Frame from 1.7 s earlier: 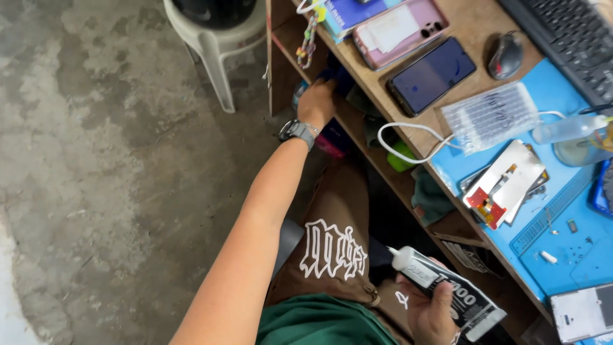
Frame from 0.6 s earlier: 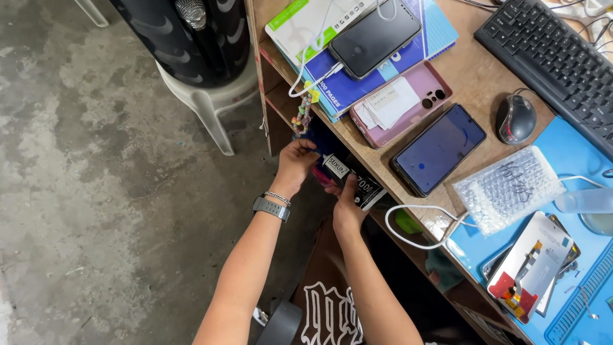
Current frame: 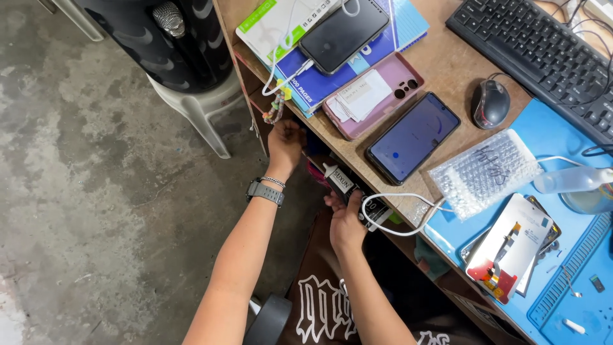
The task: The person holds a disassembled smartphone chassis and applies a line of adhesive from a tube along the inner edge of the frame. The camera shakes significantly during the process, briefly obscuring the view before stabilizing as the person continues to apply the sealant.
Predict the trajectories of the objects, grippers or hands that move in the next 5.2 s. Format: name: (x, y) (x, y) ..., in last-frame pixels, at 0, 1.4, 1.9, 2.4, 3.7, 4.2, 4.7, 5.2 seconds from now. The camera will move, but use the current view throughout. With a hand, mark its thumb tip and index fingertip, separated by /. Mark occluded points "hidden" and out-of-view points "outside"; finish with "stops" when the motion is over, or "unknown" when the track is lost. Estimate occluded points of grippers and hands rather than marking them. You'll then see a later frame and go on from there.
black and white adhesive tube: (354, 196) outside outside outside outside outside outside outside
left hand: (298, 131)/(298, 130) outside outside outside outside outside outside outside
right hand: (356, 193)/(337, 193) outside outside outside outside outside outside outside

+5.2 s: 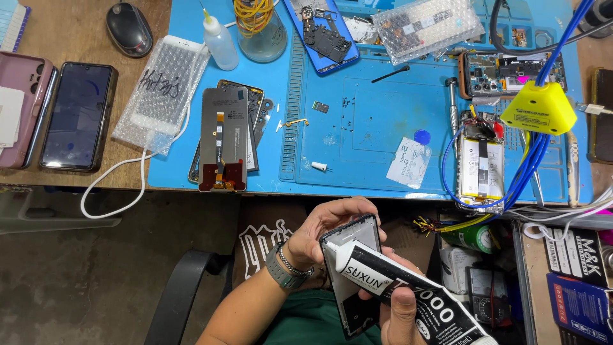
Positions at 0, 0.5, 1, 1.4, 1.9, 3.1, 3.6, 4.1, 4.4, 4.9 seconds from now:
black and white adhesive tube: (408, 292) (407, 294) (405, 295) (405, 298) (406, 301) (409, 305) (410, 307) stops
right hand: (402, 285)/(387, 254) (402, 289)/(387, 256) (399, 288)/(385, 259) (400, 290)/(386, 262) (402, 293)/(391, 265) (403, 297)/(391, 270) (403, 299)/(392, 274) stops

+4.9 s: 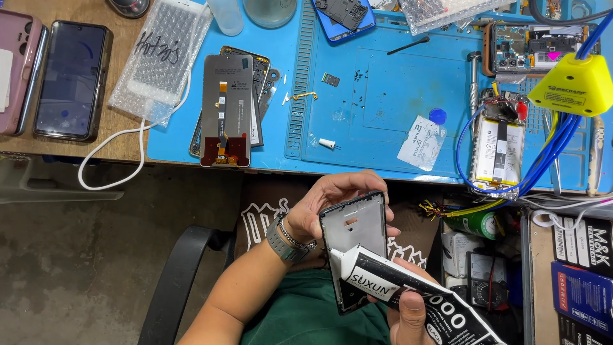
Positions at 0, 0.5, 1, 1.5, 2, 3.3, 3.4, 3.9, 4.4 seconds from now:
silver and black smartphone chassis: (356, 251) (356, 244) (356, 243) (355, 242) (354, 238) (350, 224) (350, 223) (347, 217) (344, 210)
left hand: (317, 232)/(383, 188) (317, 224)/(382, 181) (315, 222)/(383, 179) (314, 220)/(383, 175) (314, 217)/(381, 170) (306, 208)/(374, 155) (306, 207)/(372, 154) (301, 202)/(369, 147) (299, 198)/(366, 141)

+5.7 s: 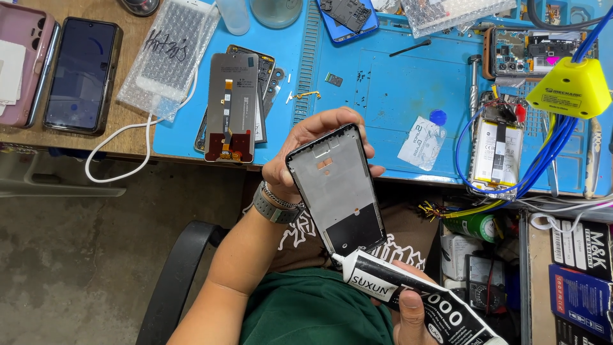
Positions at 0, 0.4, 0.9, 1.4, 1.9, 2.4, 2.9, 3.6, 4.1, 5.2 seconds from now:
silver and black smartphone chassis: (338, 190) (337, 187) (333, 185) (330, 180) (327, 178) stops
left hand: (290, 178)/(358, 120) (289, 173)/(356, 114) (285, 171)/(352, 111) (282, 168)/(348, 105) (276, 167)/(342, 100) (274, 165)/(341, 101) stops
right hand: (404, 283)/(395, 262) (407, 283)/(396, 263) (406, 284)/(397, 263) (405, 285)/(398, 263) (408, 285)/(398, 266) (409, 287)/(399, 267) (413, 293)/(402, 271) (413, 293)/(404, 271) stops

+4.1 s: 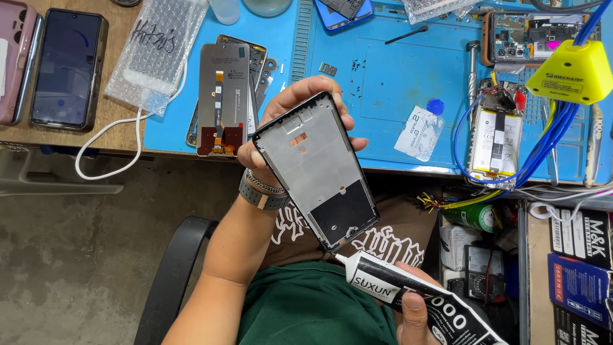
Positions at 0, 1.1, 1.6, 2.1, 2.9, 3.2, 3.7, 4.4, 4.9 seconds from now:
black and white adhesive tube: (419, 299) (421, 299) (431, 306) (607, 323) (514, 283) (502, 276) (490, 271) (446, 253) (447, 255)
silver and black smartphone chassis: (316, 169) (317, 170) (317, 168) (322, 164) (408, 133) (398, 135) stops
small white tube cap: hidden hidden hidden hidden (332, 135) (332, 134) (331, 134) (397, 225) (399, 225)
left hand: (263, 157)/(331, 88) (262, 158)/(332, 90) (263, 157)/(331, 87) (272, 161)/(320, 86) (413, 176)/(371, 121) (394, 181)/(347, 130) (332, 152)/(332, 136) (394, 230)/(391, 224) (395, 230)/(390, 225)
right hand: (411, 287)/(401, 265) (413, 287)/(405, 265) (427, 295)/(414, 270) (585, 344)/(587, 291) (528, 281)/(497, 272) (515, 275)/(483, 267) (501, 266)/(469, 256) (460, 248)/(426, 229) (458, 251)/(426, 231)

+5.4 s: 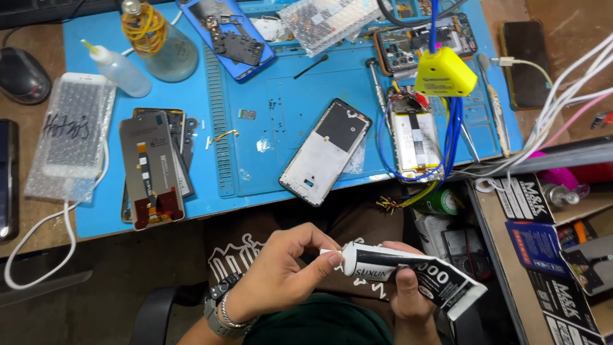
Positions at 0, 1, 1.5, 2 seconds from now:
black and white adhesive tube: (412, 272) (456, 316) hidden hidden
silver and black smartphone chassis: (326, 151) (326, 151) (326, 151) (308, 164)
left hand: (338, 258)/(336, 253) (417, 320)/(418, 313) (331, 209)/(265, 152) (309, 211)/(249, 159)
right hand: (407, 267)/(391, 245) (446, 308)/(428, 307) unknown

